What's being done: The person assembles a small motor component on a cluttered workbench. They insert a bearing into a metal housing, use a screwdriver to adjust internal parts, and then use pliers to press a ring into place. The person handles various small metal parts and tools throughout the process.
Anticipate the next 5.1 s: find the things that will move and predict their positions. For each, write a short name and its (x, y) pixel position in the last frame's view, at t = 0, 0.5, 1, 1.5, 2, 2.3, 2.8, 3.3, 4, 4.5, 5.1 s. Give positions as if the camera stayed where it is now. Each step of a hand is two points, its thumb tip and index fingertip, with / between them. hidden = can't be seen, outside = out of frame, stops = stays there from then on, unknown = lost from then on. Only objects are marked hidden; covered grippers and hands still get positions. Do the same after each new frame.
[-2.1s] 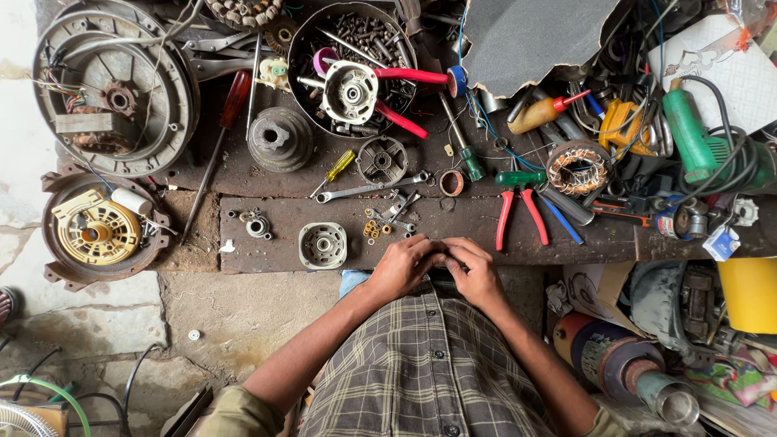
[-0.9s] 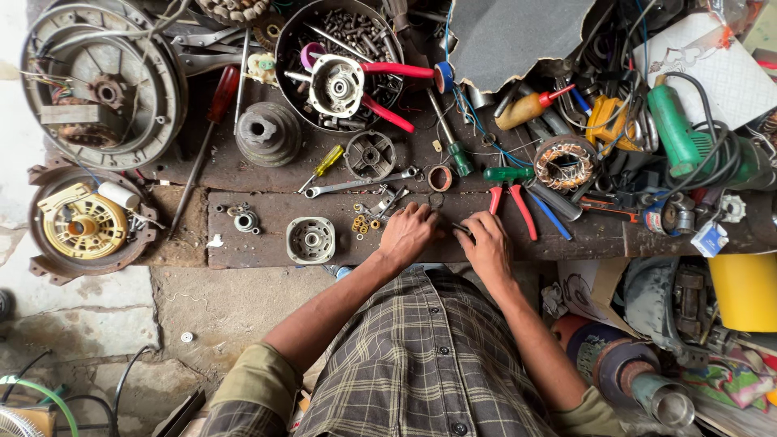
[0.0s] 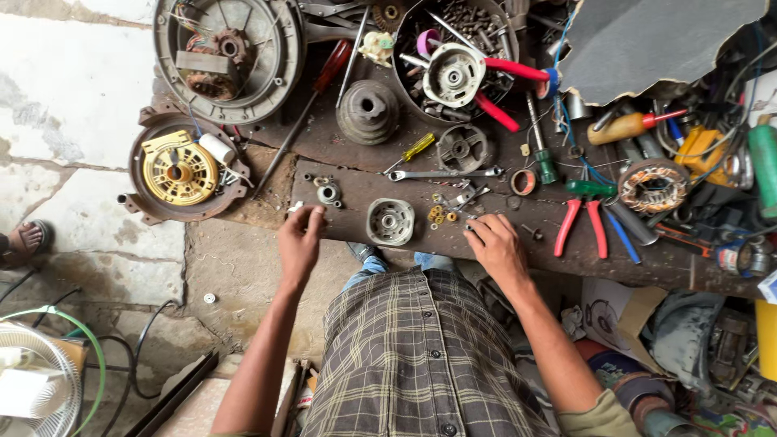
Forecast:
round metal bearing holder: (327, 193) (327, 193) (321, 198) (302, 199) (285, 207) (304, 180) (301, 203) stops
dark metal retaining ring: hidden hidden hidden hidden (327, 171) (388, 191) (422, 217) (417, 229) (407, 225) (386, 227) (390, 233)
left hand: (319, 211)/(323, 211) (314, 206)/(315, 208) (320, 208)/(322, 194) (311, 214)/(309, 208) (303, 216)/(296, 207) (308, 186)/(312, 178) (370, 221)/(373, 209) (388, 227)/(392, 217) (388, 218)/(388, 205) (382, 228)/(384, 219) (382, 234)/(384, 225)
right hand: (467, 231)/(469, 220) (391, 223)/(390, 213) (375, 228)/(376, 213) (308, 183)/(310, 175) (323, 181)/(324, 162) (376, 201)/(380, 183) (415, 228)/(422, 210) (411, 239)/(419, 221) (402, 237)/(407, 217) (391, 232)/(390, 215) (399, 234)/(402, 230)

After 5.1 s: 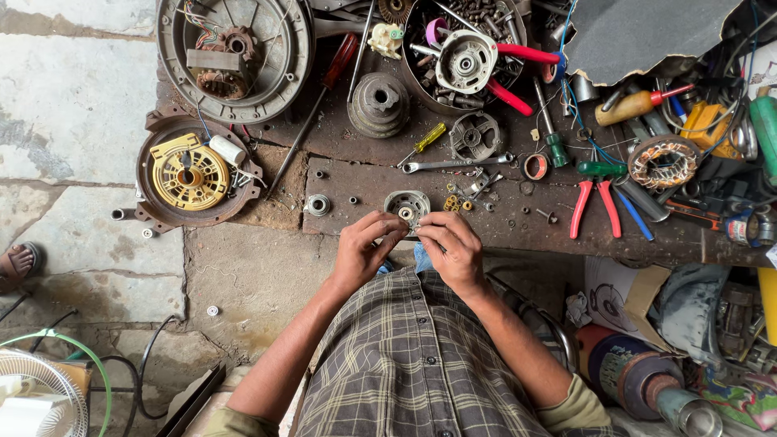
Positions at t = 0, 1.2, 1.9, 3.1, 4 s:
round metal bearing holder: (317, 205) (317, 205) (317, 205) (319, 201) (414, 205)
left hand: (402, 234)/(404, 225) (385, 219)/(386, 213) (405, 231)/(404, 218) (325, 212)/(310, 188) (404, 217)/(405, 194)
right hand: (418, 233)/(422, 229) (413, 228)/(413, 208) (414, 223)/(412, 214) (429, 221)/(427, 210) (423, 227)/(428, 203)

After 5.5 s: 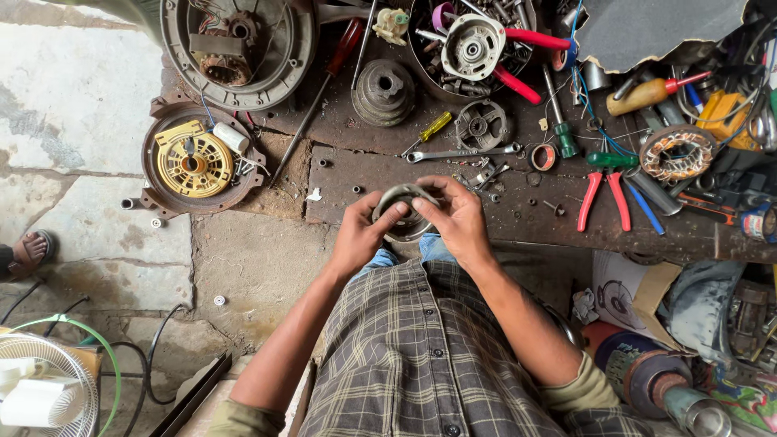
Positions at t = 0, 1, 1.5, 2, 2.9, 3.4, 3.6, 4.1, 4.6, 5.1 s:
square metal motor housing: (406, 212) (394, 219) (394, 215) (413, 216) (499, 249) (517, 255) (530, 258) (559, 272) (555, 265) (541, 248)
round metal bearing holder: hidden hidden hidden hidden hidden hidden hidden (587, 284) (577, 269) (567, 255)
left hand: (404, 209)/(406, 203) (389, 215)/(390, 211) (389, 215)/(389, 203) (404, 212)/(405, 209) (488, 250)/(487, 244) (511, 249)/(508, 246) (525, 254)/(523, 250) (546, 267)/(541, 261) (546, 259)/(542, 255) (528, 240)/(523, 235)
right hand: (419, 205)/(419, 188) (408, 207)/(402, 197) (403, 205)/(401, 196) (418, 208)/(417, 196) (501, 247)/(492, 236) (522, 245)/(508, 232) (542, 252)/(525, 235) (565, 261)/(552, 252) (564, 254)/(544, 246) (548, 260)/(540, 222)

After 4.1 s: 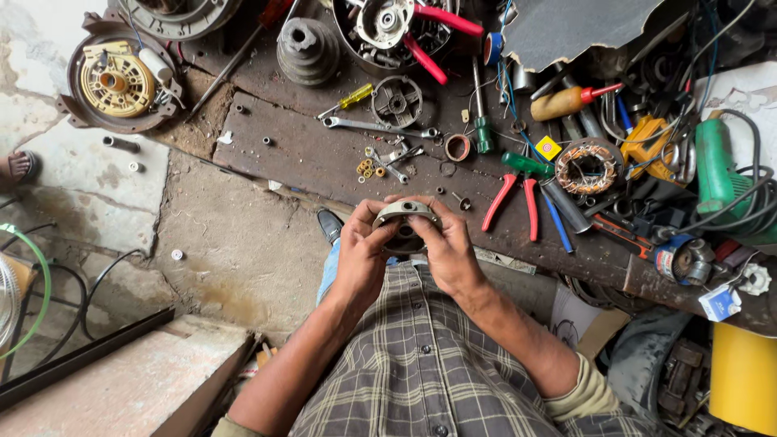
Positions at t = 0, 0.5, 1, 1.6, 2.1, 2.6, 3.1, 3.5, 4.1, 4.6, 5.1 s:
square metal motor housing: (406, 227) (406, 221) (397, 202) (398, 195) (392, 202) (323, 195) (346, 199) (325, 192) (340, 184) (351, 184) (361, 184)
small yellow screwdriver: (350, 100) (350, 100) (350, 100) (350, 100) (350, 100) (350, 100) (345, 94) (362, 134) (353, 193) (359, 197) (370, 166)
round metal bearing holder: (406, 231) (401, 215) (397, 199) (396, 193) (389, 200) (321, 191) (340, 196) (318, 191) (334, 181) (346, 182) (357, 180)
left hand: (394, 220)/(392, 213) (396, 211)/(396, 208) (383, 189)/(386, 187) (388, 190)/(389, 177) (379, 197)/(380, 187) (313, 193)/(313, 179) (330, 197)/(333, 183) (313, 193)/(312, 183) (329, 184)/(327, 174) (338, 185)/(336, 173) (358, 189)/(351, 159)
right hand: (411, 215)/(399, 203) (413, 208)/(401, 200) (398, 213)/(400, 174) (395, 200)/(403, 163) (399, 203)/(397, 166) (475, 163)/(475, 155) (359, 90)/(354, 82) (367, 149)/(357, 126) (363, 207)/(350, 190) (355, 202)/(351, 185) (355, 171)/(362, 151)

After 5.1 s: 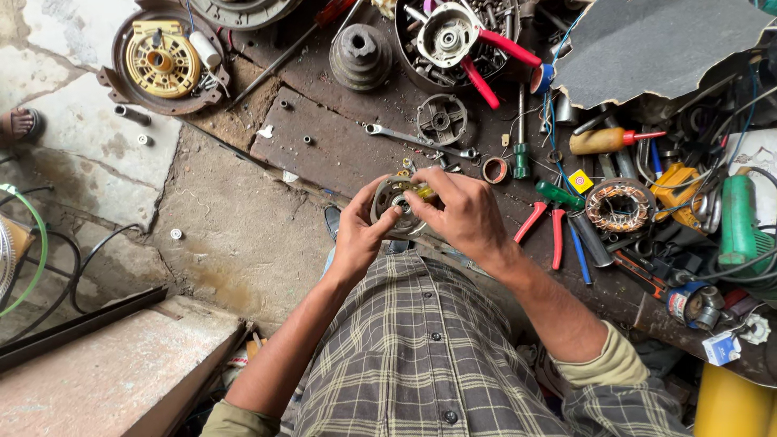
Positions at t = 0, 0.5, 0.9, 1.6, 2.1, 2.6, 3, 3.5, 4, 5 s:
square metal motor housing: (399, 206) (393, 198) (399, 205) (395, 204) (376, 194) (353, 173) (347, 165) (356, 162) (368, 163) (357, 168)
small yellow screwdriver: (420, 193) (457, 212) (454, 257) hidden hidden hidden hidden hidden hidden (447, 244)
round metal bearing holder: (401, 204) (394, 195) (402, 202) (397, 202) (395, 185) (443, 198) (424, 167) (431, 182) (437, 193) (430, 181)
left hand: (398, 211)/(392, 180) (390, 206)/(377, 173) (397, 212)/(376, 181) (362, 200)/(379, 179) (344, 183)/(370, 171) (311, 148)/(354, 148) (306, 133)/(351, 139) (316, 134)/(357, 137) (368, 159)/(371, 137) (360, 163)/(362, 149)
right hand: (408, 197)/(418, 179) (457, 221)/(461, 216) (447, 202)/(432, 205) (395, 227)/(412, 192) (394, 200)/(407, 179) (437, 202)/(452, 189) (346, 180)/(356, 153) (374, 177)/(388, 151) (430, 194)/(445, 175) (463, 255)/(458, 250)

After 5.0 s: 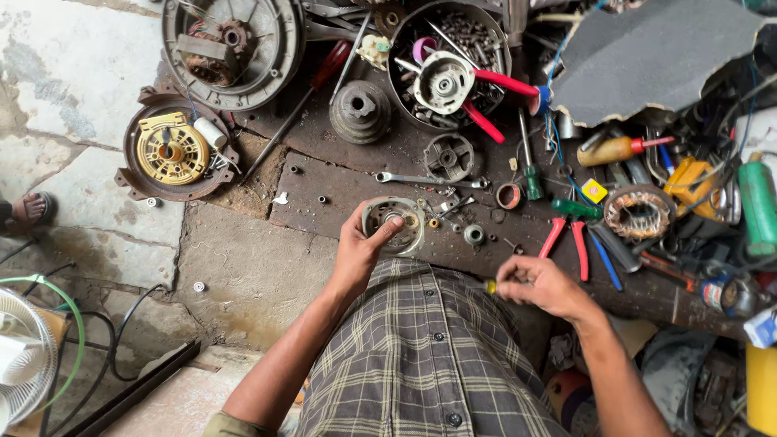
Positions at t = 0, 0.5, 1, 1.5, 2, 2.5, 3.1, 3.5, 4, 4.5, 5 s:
square metal motor housing: (393, 226) (405, 238) (404, 242) (409, 249) (413, 250) (415, 254) (424, 241) (421, 236) (413, 232) (413, 225) (414, 218)
small yellow screwdriver: (495, 286) (427, 237) (419, 236) (430, 244) (431, 246) (427, 247) (440, 236) (473, 236) (518, 235) (480, 231) (439, 228)
left hand: (397, 222)/(394, 206) (411, 234)/(406, 225) (410, 238)/(404, 232) (414, 242)/(399, 236) (420, 243)/(411, 233) (421, 251)/(404, 237) (419, 232)/(415, 236) (409, 217)/(411, 234) (371, 197)/(408, 221) (374, 189)/(409, 211) (393, 200)/(410, 209)
right hand: (503, 282)/(496, 276) (429, 249)/(428, 228) (429, 252)/(424, 231) (425, 251)/(429, 234) (429, 254)/(433, 237) (430, 256)/(432, 240) (441, 248)/(446, 228) (435, 245)/(439, 229) (489, 227)/(488, 218) (449, 226)/(458, 210) (428, 230)/(434, 214)

